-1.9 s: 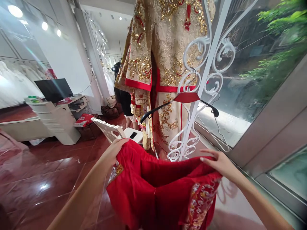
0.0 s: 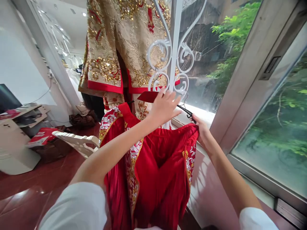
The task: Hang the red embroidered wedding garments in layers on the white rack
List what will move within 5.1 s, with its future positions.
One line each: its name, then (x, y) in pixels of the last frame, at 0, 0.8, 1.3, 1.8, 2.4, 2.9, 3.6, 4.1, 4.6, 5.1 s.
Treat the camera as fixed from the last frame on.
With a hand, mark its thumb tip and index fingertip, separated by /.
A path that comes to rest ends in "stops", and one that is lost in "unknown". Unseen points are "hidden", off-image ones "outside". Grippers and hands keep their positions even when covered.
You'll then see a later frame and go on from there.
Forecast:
red embroidered pleated skirt: (151, 169) (169, 159) (172, 167) (162, 164) (144, 158) (144, 158) (151, 169) (153, 164) (159, 160) (158, 159)
left hand: (179, 110)/(172, 106) (189, 103)/(180, 106) (188, 105)/(181, 109) (184, 105)/(183, 98) (162, 105)/(168, 100) (102, 115)/(104, 108) (143, 111)/(144, 105) (174, 102)/(173, 105) (179, 99)/(177, 102) (179, 100)/(177, 102)
right hand: (193, 113)/(192, 120) (222, 90)/(224, 87) (232, 119)/(234, 118) (203, 102)/(197, 103) (178, 119)/(182, 108) (177, 114)/(175, 109) (195, 114)/(187, 112) (197, 107)/(193, 106) (198, 98)/(199, 98) (203, 95)/(203, 93)

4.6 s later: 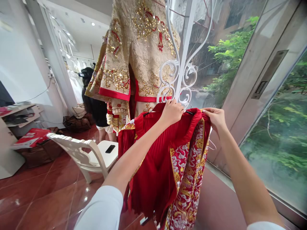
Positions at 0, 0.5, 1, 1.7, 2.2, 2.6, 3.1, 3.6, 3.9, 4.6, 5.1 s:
red embroidered pleated skirt: (163, 167) (162, 167) (162, 166) (156, 169) (156, 169) (160, 168) (166, 163) (153, 168) (145, 166) (159, 172) (154, 175)
left hand: (185, 111)/(182, 113) (184, 111)/(182, 113) (188, 118)/(189, 114) (200, 121)/(191, 124) (194, 121)/(195, 127) (187, 113)/(179, 115) (190, 110)/(183, 111) (182, 114)/(186, 116) (180, 115)/(185, 116) (180, 115)/(184, 116) (186, 137)/(181, 129)
right hand: (201, 111)/(202, 110) (206, 109)/(205, 107) (206, 117)/(204, 114) (209, 130)/(210, 120) (200, 130)/(195, 124) (205, 124)/(200, 124) (216, 104)/(208, 103) (195, 130)/(190, 130) (198, 128)/(189, 122) (206, 149)/(200, 140) (207, 140)/(203, 134)

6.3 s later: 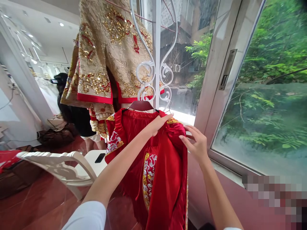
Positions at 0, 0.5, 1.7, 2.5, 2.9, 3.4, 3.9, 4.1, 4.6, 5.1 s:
red embroidered pleated skirt: (150, 167) (147, 165) (151, 168) (139, 168) (140, 168) (142, 157) (145, 153) (147, 157) (144, 156) (146, 155)
left hand: (177, 115)/(174, 119) (175, 115)/(173, 118) (164, 112)/(163, 122) (114, 120)/(110, 121) (116, 99)/(113, 109) (110, 95)/(104, 98) (128, 91)/(119, 91) (134, 122)/(126, 128) (120, 112)/(119, 117) unknown
right hand: (182, 134)/(181, 128) (186, 155)/(190, 163) (184, 142)/(179, 132) (163, 119)/(162, 111) (162, 119)/(161, 112) (164, 119)/(161, 116) (165, 119)/(164, 118) (165, 119)/(164, 115) (168, 117)/(165, 113) (169, 112)/(166, 113)

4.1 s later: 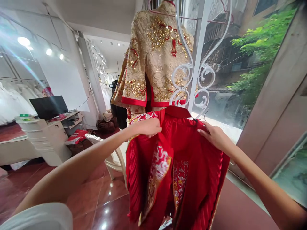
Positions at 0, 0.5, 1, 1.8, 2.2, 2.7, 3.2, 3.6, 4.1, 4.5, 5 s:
red embroidered pleated skirt: (174, 169) (170, 166) (172, 165) (172, 167) (170, 171) (169, 174) (169, 178) (167, 177) (167, 169) (165, 173) (169, 170)
left hand: (164, 127)/(156, 133) (151, 115)/(150, 120) unknown
right hand: (199, 129)/(197, 123) (203, 127)/(199, 121) (206, 121)/(200, 121) (204, 115)/(204, 119) (199, 123)/(198, 118) (205, 115)/(207, 116) (193, 124)/(196, 114) (202, 136)/(205, 126) (219, 122)/(219, 124) (189, 139)/(186, 139) (224, 129)/(212, 126)

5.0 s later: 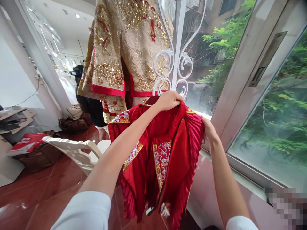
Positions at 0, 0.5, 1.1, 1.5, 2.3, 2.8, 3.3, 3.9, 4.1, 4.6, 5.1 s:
red embroidered pleated skirt: (156, 160) (158, 162) (159, 163) (164, 160) (153, 156) (152, 153) (157, 155) (156, 153) (156, 151) (158, 154) (155, 151)
right hand: (201, 116)/(192, 114) (201, 121)/(198, 117) (186, 113)/(184, 115) (184, 114)/(184, 120) (173, 114)/(174, 108) (172, 115)/(173, 110) (174, 120)/(179, 108) (174, 122)/(179, 109) (173, 119)/(178, 107) (178, 119)/(180, 105) (156, 169)/(157, 175)

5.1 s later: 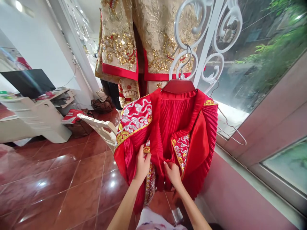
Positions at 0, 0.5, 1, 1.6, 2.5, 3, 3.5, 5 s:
red embroidered pleated skirt: (166, 144) (164, 138) (164, 138) (165, 137) (165, 137) (166, 139) (165, 138) (175, 142)
left hand: (149, 151)/(147, 144) (152, 168)/(150, 168) (153, 171)/(153, 168) (158, 172)/(161, 173) (157, 165)/(155, 163) (162, 162)/(163, 164) (162, 158)/(162, 159) (139, 143)/(143, 134)
right hand: (163, 162)/(165, 167) (158, 160)/(159, 164) (155, 160)/(157, 164) (161, 167)/(163, 172) (163, 154)/(163, 159) (167, 151)/(165, 157) (167, 152)/(165, 159) (192, 128)/(194, 134)

